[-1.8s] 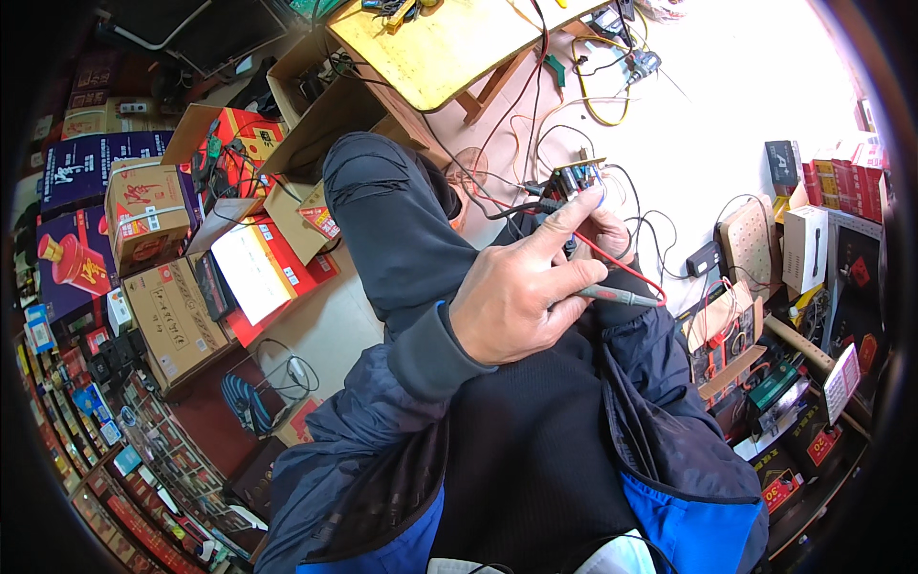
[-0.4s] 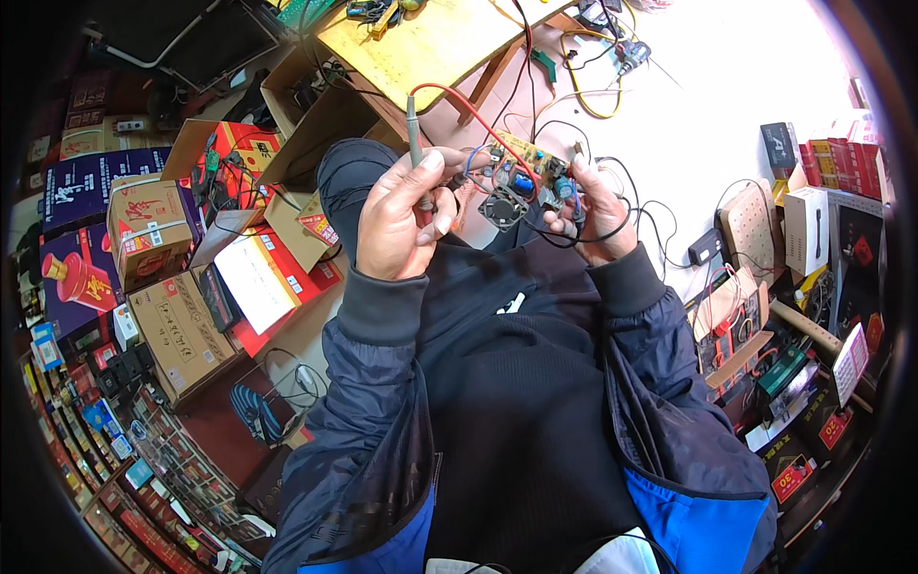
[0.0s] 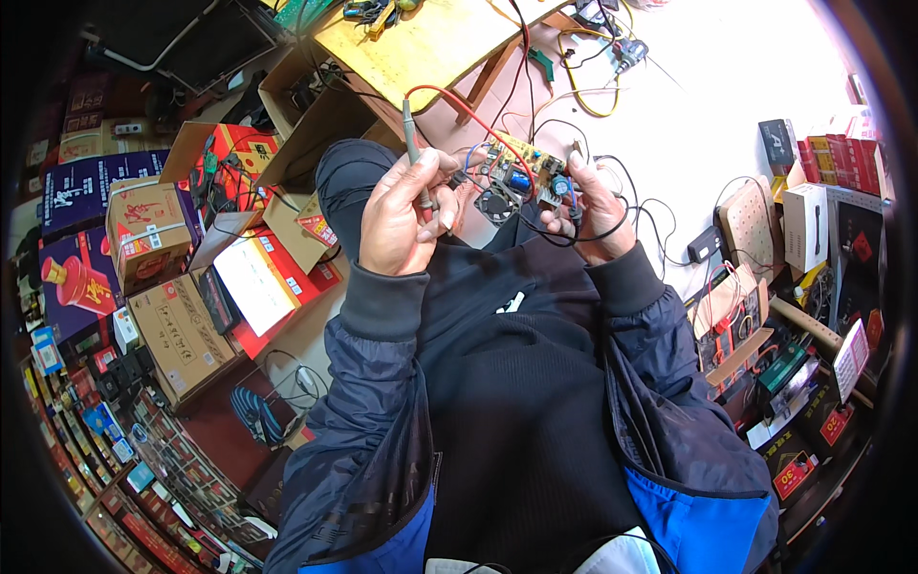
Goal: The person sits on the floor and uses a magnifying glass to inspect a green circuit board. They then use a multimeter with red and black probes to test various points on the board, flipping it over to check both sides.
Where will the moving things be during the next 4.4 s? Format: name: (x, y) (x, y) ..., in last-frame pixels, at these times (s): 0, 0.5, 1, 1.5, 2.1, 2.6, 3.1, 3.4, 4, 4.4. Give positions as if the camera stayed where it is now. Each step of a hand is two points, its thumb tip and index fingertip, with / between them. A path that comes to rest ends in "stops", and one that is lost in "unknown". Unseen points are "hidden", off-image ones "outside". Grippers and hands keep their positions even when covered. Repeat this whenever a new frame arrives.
circuit board with small fan: (518, 174) (519, 178) (516, 177) (535, 198) (538, 222) (541, 231) (541, 235) (547, 226) (527, 231) (531, 244)
grey probe with red lead: (413, 149) (426, 151) (432, 154) (457, 161) (484, 185) (496, 180) (497, 182) (497, 179) (499, 195) (504, 197)
left hand: (420, 152)/(449, 166) (436, 158)/(461, 166) (443, 162)/(466, 169) (490, 186)/(493, 175) (502, 199)/(504, 199) (512, 189)/(514, 196) (513, 189)/(511, 205) (516, 195)/(518, 204) (525, 237)/(516, 200) (509, 207)/(507, 211)
right hand: (576, 159)/(546, 171) (576, 162)/(544, 172) (575, 164)/(542, 180) (587, 193)/(551, 201) (587, 218)/(545, 232) (588, 238)/(547, 246) (584, 235)/(542, 246) (588, 217)/(552, 233) (569, 220)/(544, 238) (565, 224)/(537, 245)

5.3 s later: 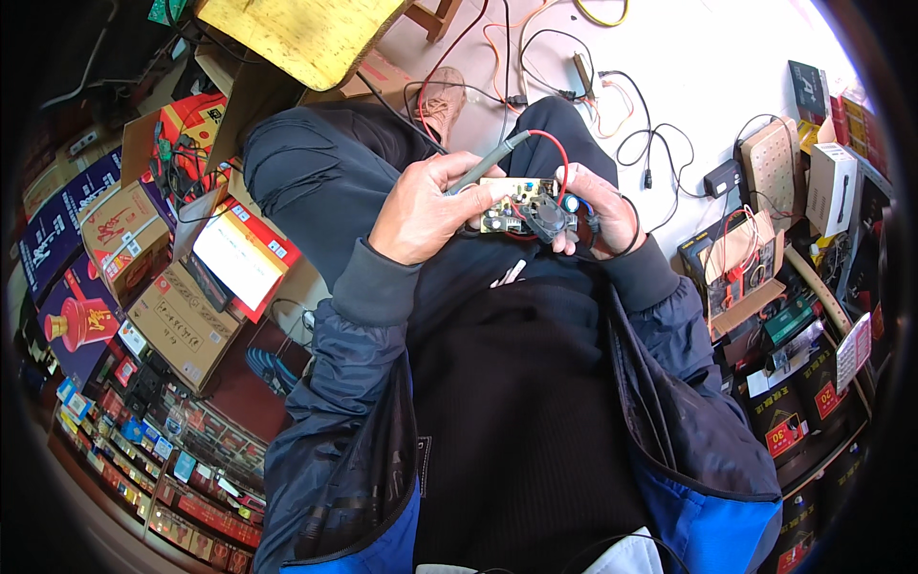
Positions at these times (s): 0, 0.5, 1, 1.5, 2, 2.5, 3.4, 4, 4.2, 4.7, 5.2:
grey probe with red lead: (480, 166) (485, 167) (486, 166) (486, 163) (490, 165) (493, 165) (497, 165) stops
grey probe with black lead: hidden (597, 202) (597, 196) (634, 184) (606, 231) (617, 209) (589, 216) (584, 215) (585, 216) (587, 213) (588, 209)
right hand: (568, 170)/(552, 186) (558, 248)/(569, 181) (563, 199)/(576, 184) (620, 184)/(618, 174) (577, 240)/(562, 227) (589, 209)/(574, 189) (559, 219)/(562, 209) stops

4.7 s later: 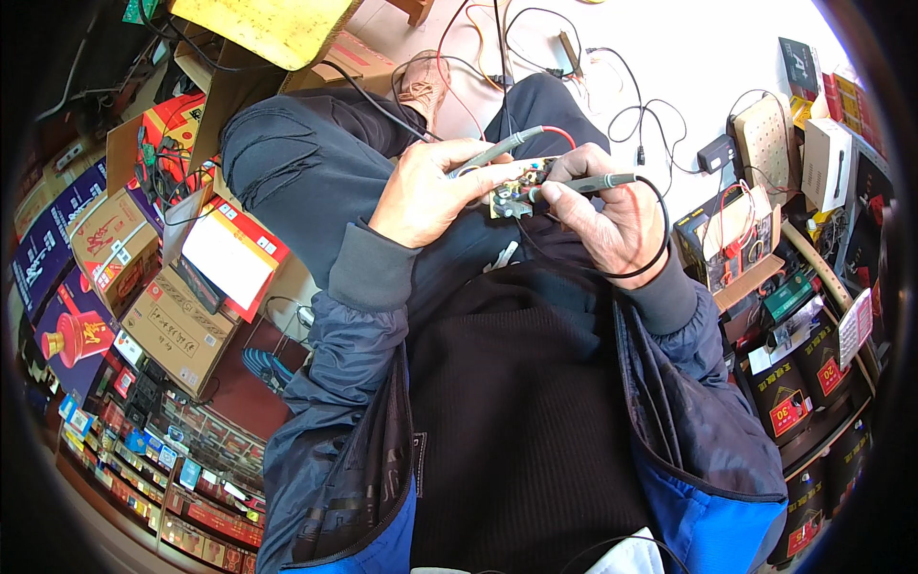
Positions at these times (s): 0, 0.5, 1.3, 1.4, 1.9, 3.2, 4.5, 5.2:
circuit board with small fan: (519, 188) (519, 185) (523, 180) (523, 180) (522, 180) (507, 116) (510, 123) (508, 125)
grey probe with red lead: (495, 149) (490, 146) (486, 138) (485, 138) (485, 137) (435, 112) (445, 134) (449, 133)
grey probe with black lead: (582, 185) (584, 182) (583, 184) (584, 185) (584, 186) (643, 178) (553, 161) (545, 184)
left hand: (506, 178)/(508, 167) (500, 173)/(505, 162) (499, 166)/(504, 157) (497, 165)/(503, 155) (498, 167)/(503, 157) (461, 124)/(460, 113) (470, 143)/(471, 129) (486, 156)/(486, 147)
right hand: (553, 192)/(559, 188) (553, 190)/(557, 185) (554, 187)/(555, 182) (554, 190)/(556, 182) (554, 190)/(558, 184) (629, 170)/(604, 157) (503, 175)/(520, 144) (514, 185)/(525, 157)

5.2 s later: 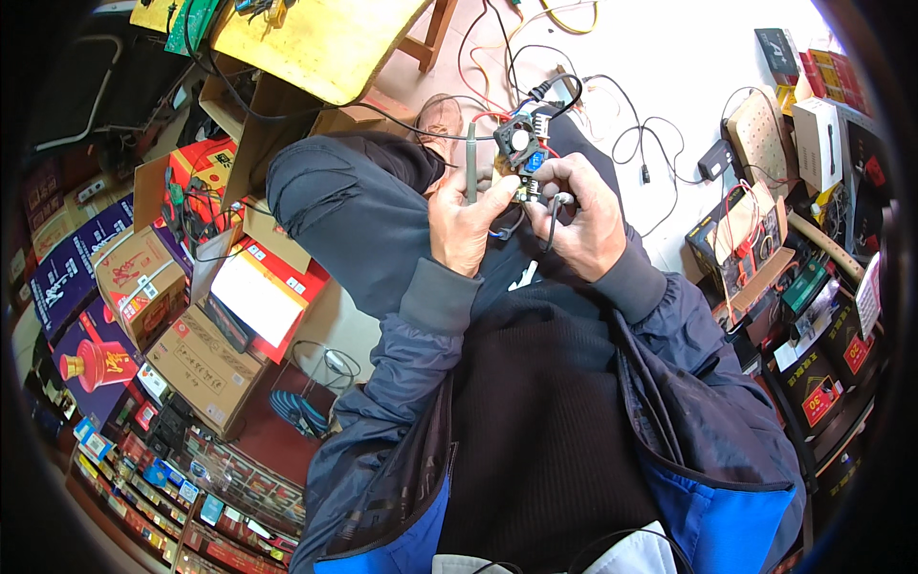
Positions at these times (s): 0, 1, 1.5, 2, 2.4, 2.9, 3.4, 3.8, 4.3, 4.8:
grey probe with black lead: (559, 201) (573, 192) (579, 185) (580, 184) (640, 186) (609, 218) (586, 199) (591, 193) (584, 202) (576, 203)
right hand: (533, 205)/(539, 178) (537, 206)/(540, 176) (544, 197)/(545, 166) (546, 195)/(546, 166) (640, 173)/(613, 158) (591, 216)/(591, 200) (566, 201)/(570, 191) (568, 190)/(571, 184) (567, 201)/(567, 195) (562, 207)/(558, 192)

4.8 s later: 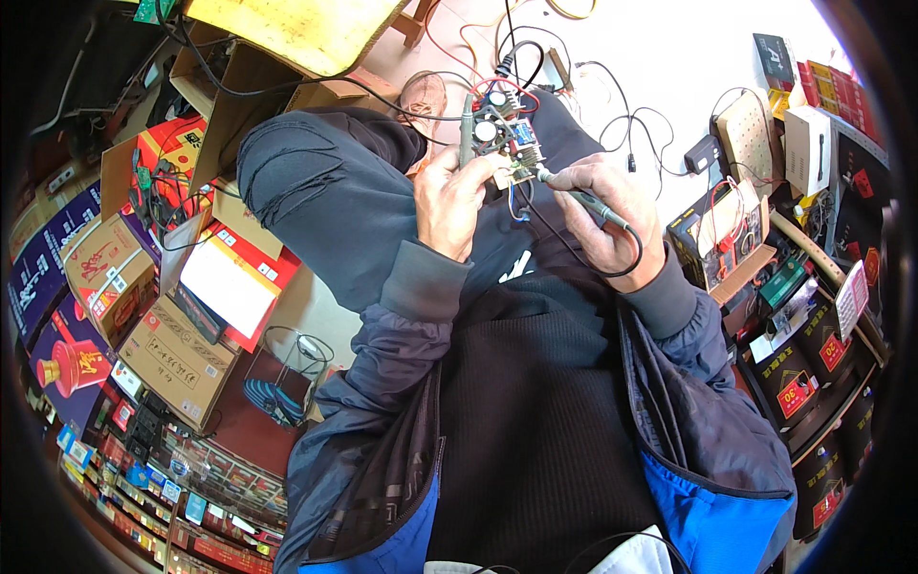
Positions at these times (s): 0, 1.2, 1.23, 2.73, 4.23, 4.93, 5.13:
grey probe with red lead: (466, 135) (460, 134) (460, 134) (461, 134) (451, 131) (448, 129) (442, 128)
grey probe with black lead: (581, 197) (580, 207) (580, 207) (580, 205) (573, 207) (614, 199) (642, 194)
right hand: (566, 200)/(563, 184) (564, 207)/(559, 191) (564, 207)/(558, 191) (564, 207)/(559, 194) (556, 205)/(556, 188) (590, 198)/(588, 178) (625, 197)/(614, 172)

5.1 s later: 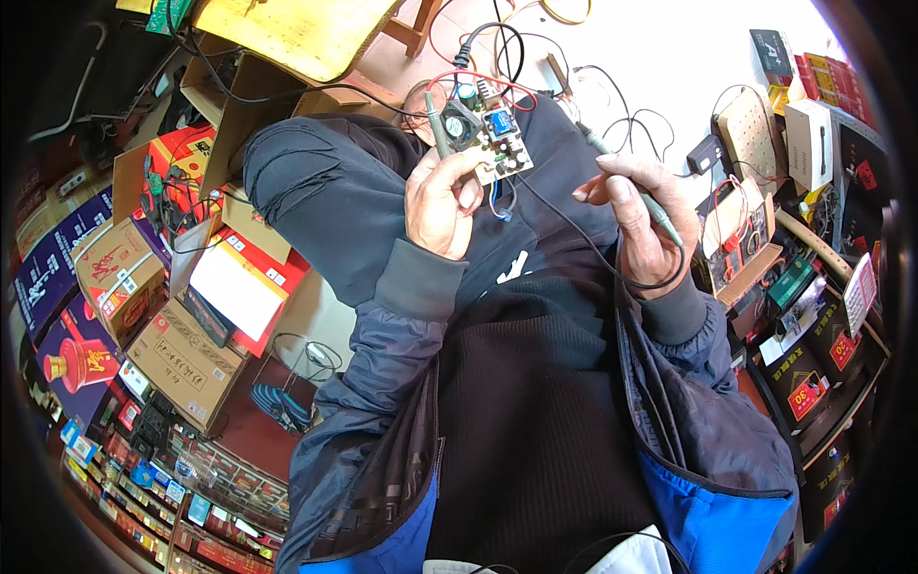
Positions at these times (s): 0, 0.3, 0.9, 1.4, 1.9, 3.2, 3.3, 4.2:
circuit board with small fan: (488, 132) (487, 141) (461, 178) (421, 208) (394, 208) (316, 152) (317, 149) (312, 136)
grey probe with red lead: (438, 131) (432, 138) (391, 188) (357, 224) (337, 223) (271, 182) (275, 180) (267, 171)
grey probe with black lead: (631, 184) (630, 195) (578, 193) (514, 202) (474, 195) hidden hidden (489, 221)
left hand: (472, 153)/(474, 150) (467, 164)/(471, 161) (436, 212)/(442, 200) (400, 241)/(406, 231) (376, 239)/(377, 229) (308, 185)/(306, 178) (310, 182)/(309, 174) (301, 184)/(304, 164)
right hand: (614, 187)/(602, 163) (615, 207)/(608, 180) (539, 229)/(557, 184) (487, 245)/(489, 197) (453, 236)/(448, 192) unknown

